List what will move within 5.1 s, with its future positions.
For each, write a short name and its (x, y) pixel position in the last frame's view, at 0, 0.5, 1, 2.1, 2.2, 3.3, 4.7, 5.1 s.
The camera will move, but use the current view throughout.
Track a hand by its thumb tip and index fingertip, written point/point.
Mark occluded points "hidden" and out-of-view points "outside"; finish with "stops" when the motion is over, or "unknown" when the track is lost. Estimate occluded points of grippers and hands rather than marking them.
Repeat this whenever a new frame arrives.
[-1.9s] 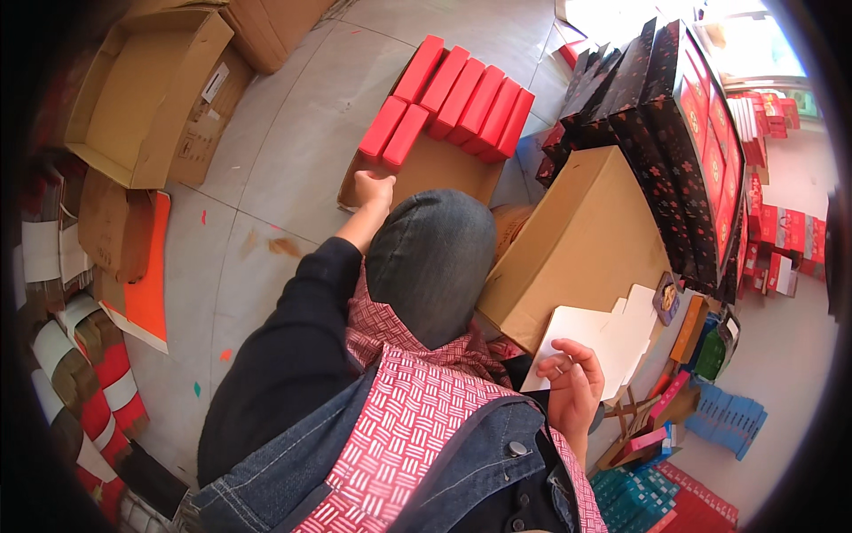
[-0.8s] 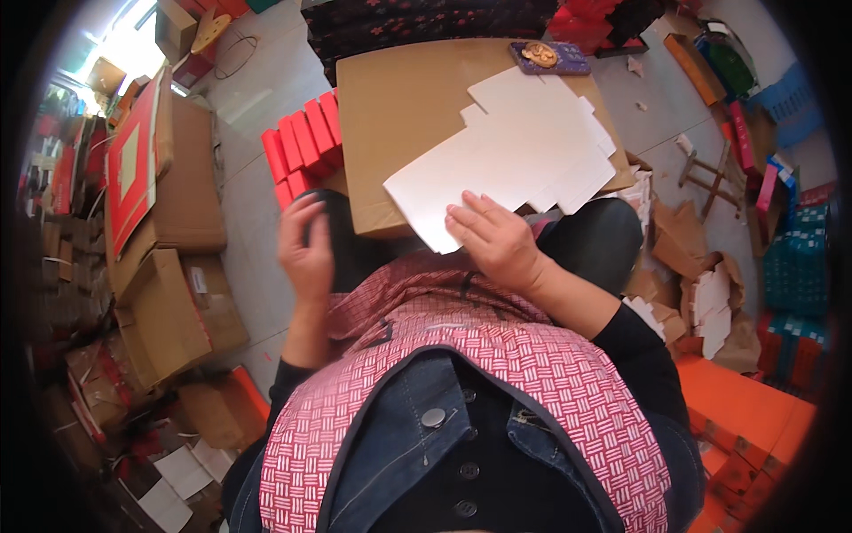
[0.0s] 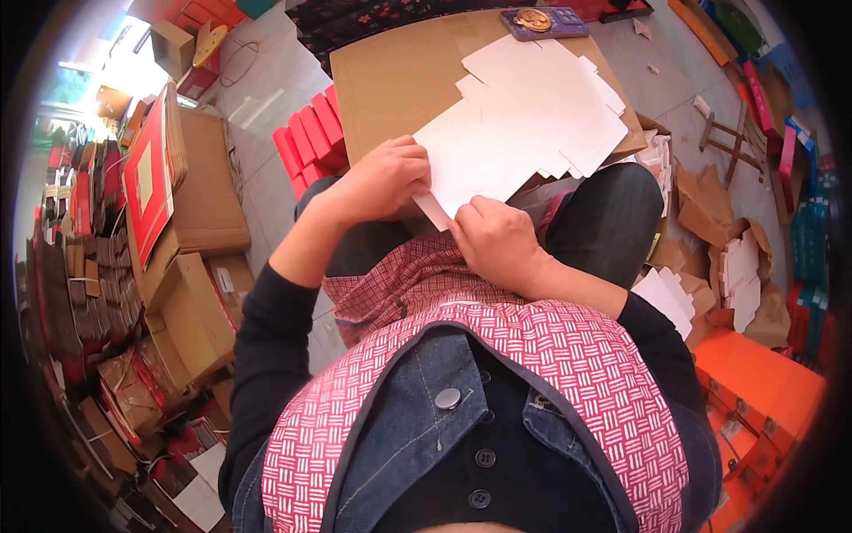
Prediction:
red and white folding carton: (513, 127) (529, 123) (534, 172) (495, 136) (482, 142) (514, 164) (501, 212) (499, 222)
purple phone with gold ornament: (543, 23) (543, 23) (543, 23) (448, 32) (418, 40) (406, 46) stops
left hand: (424, 189)/(421, 187) (416, 162)/(413, 153) (378, 187)/(372, 184) (412, 225)/(411, 217) (411, 226)/(410, 217) (425, 196)/(422, 190) (489, 195)/(489, 161) (486, 222)/(479, 190)
right hand: (456, 227)/(471, 230) (459, 292)/(475, 281) (567, 105)/(545, 110) (487, 37)/(449, 13) (465, 44)/(426, 20) (547, 66)/(520, 79) (513, 146)/(505, 153) (516, 165)/(507, 171)

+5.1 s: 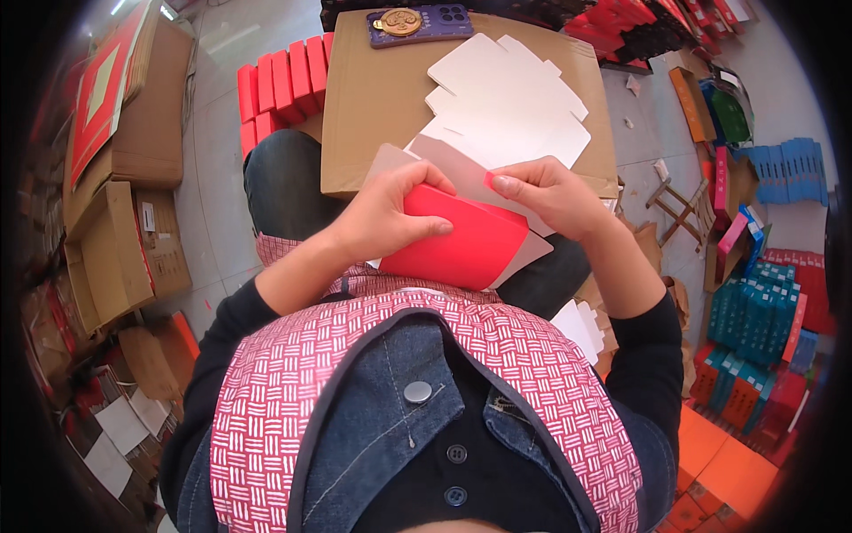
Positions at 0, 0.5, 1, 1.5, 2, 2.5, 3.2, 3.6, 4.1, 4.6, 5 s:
red and white folding carton: (459, 233) (455, 242) (449, 241) (442, 240) (438, 240) (426, 228) (430, 231) (438, 238) (435, 240) (431, 241) (428, 243)
left hand: (447, 230)/(448, 196) (445, 240)/(446, 205) (444, 238)/(437, 203) (440, 217)/(443, 210) (435, 219)/(439, 213) (417, 190)/(424, 187) (420, 200)/(429, 190) (418, 224)/(422, 191) (419, 229)/(412, 196) (415, 238)/(410, 206) (416, 234)/(405, 215)
right hand: (492, 183)/(478, 185) (478, 211)/(464, 199) (476, 218)/(465, 202) (471, 216)/(459, 197) (469, 217)/(457, 202) (476, 216)/(458, 184) (487, 221)/(473, 195) (479, 211)/(472, 194) (470, 213)/(464, 195) (469, 221)/(463, 205) (460, 219)/(453, 203)

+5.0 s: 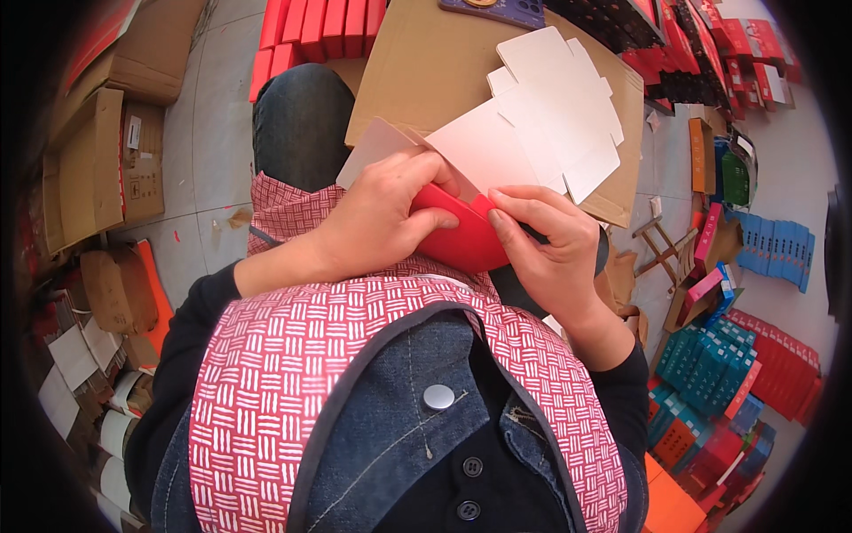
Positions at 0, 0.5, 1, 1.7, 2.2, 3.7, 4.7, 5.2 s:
red and white folding carton: (461, 231) (455, 223) (451, 217) (450, 215) (451, 220) (472, 168) (466, 187) (470, 200)
left hand: (448, 217)/(442, 193) (449, 206)/(439, 155) (449, 187)/(440, 144) (456, 180)/(442, 138) (459, 189)/(446, 142) (448, 98)/(461, 80) (448, 111)/(463, 108) (463, 135)/(472, 119)
right hand: (500, 214)/(498, 196) (498, 216)/(496, 195) (498, 218)/(491, 190) (497, 215)/(487, 187) (491, 226)/(478, 199) (543, 158)/(541, 130) (549, 164)/(541, 155) (504, 147)/(490, 115)

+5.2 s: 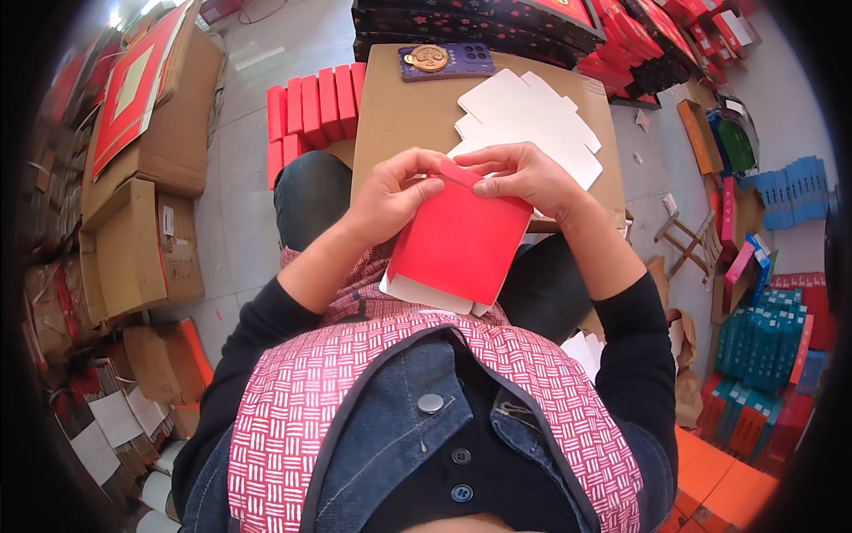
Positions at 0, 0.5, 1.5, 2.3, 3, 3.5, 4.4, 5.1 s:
red and white folding carton: (459, 237) (456, 237) (453, 234) (443, 244) (443, 246) (439, 248) (377, 152) (401, 122)
left hand: (440, 184)/(444, 169) (440, 186)/(444, 158) (455, 186)/(459, 171) (471, 195)/(469, 185) (477, 197)/(479, 187) (470, 195)/(469, 189) (344, 107)/(358, 93) (360, 123)/(368, 113)
right hand: (477, 185)/(460, 162) (469, 181)/(456, 165) (507, 182)/(498, 175) (494, 188)/(488, 176) (492, 180)/(483, 176) (487, 190)/(479, 183) (641, 231)/(641, 221) (571, 238)/(576, 241)

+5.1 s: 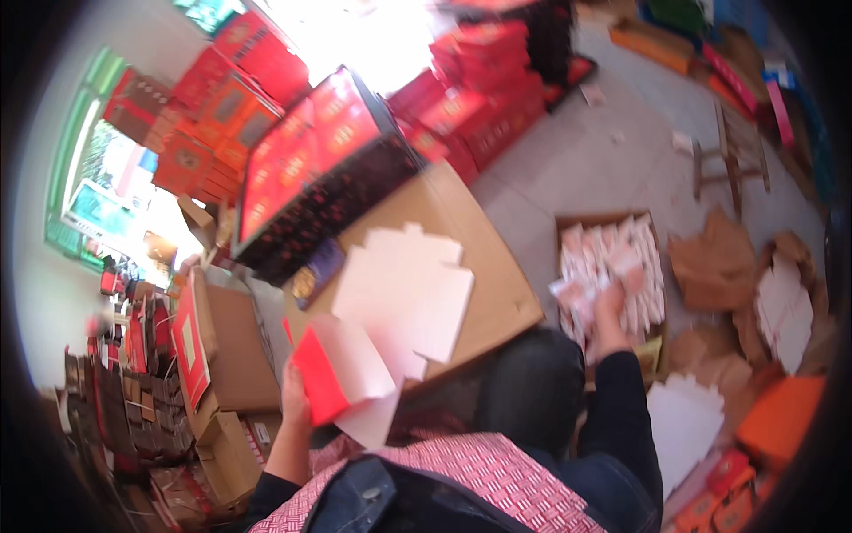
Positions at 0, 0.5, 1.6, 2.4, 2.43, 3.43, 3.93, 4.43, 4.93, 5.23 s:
red and white folding carton: (335, 369) (358, 380) (363, 375) (414, 468) (414, 471) (406, 474) stops
small white snack packet: (623, 273) (511, 271) hidden hidden hidden hidden hidden hidden hidden hidden
left hand: (305, 391)/(313, 377) (314, 382)/(325, 366) (346, 406)/(319, 382) (348, 444)/(384, 441) (347, 446)/(381, 442) (353, 453)/(359, 444) (353, 456)/(345, 443) (369, 460)/(357, 454) (369, 458)/(365, 446) (372, 460)/(368, 448)
right hand: (599, 299)/(608, 294) (528, 276)/(523, 254) (375, 381)/(358, 343) (424, 450)/(419, 439) (424, 453)/(419, 443) (385, 451)/(372, 439) (390, 445)/(375, 439) (395, 442)/(380, 437) (400, 429)/(394, 426) (407, 442)/(407, 442)

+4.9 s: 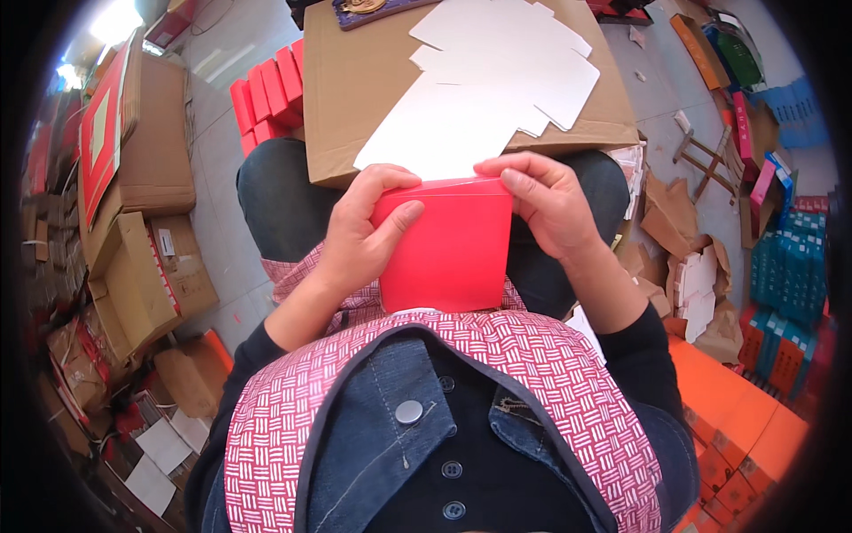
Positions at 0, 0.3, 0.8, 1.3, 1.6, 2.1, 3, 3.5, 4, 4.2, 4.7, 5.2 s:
red and white folding carton: (446, 247) (445, 253) (445, 256) (440, 207) (423, 85) (210, 114) (246, 147) stops
red and white folding carton: (479, 87) (479, 87) (479, 87) (479, 87) (479, 87) (479, 87) (479, 87) (455, 61) (528, 97) (554, 99) (643, 241) (573, 241)
left hand: (417, 207)/(414, 186) (419, 212)/(415, 190) (433, 233)/(416, 197) (329, 126)/(388, 111) (345, 137)/(336, 82) (208, 149)/(196, 139) (304, 162)/(277, 169) (233, 185)/(224, 184) (431, 201)/(443, 162) (453, 199)/(483, 172) (489, 200)/(513, 180) (504, 221)/(511, 168)
right hand: (505, 171)/(484, 166) (505, 194)/(492, 195) (486, 224)/(485, 196) (471, 188)/(461, 142) (415, 167)/(420, 112) (514, 77)/(518, 59) (525, 92)/(522, 68) (461, 216)/(457, 185) (532, 216)/(543, 216) (551, 229)/(560, 226) (584, 145)/(552, 131) (578, 149)/(542, 175)

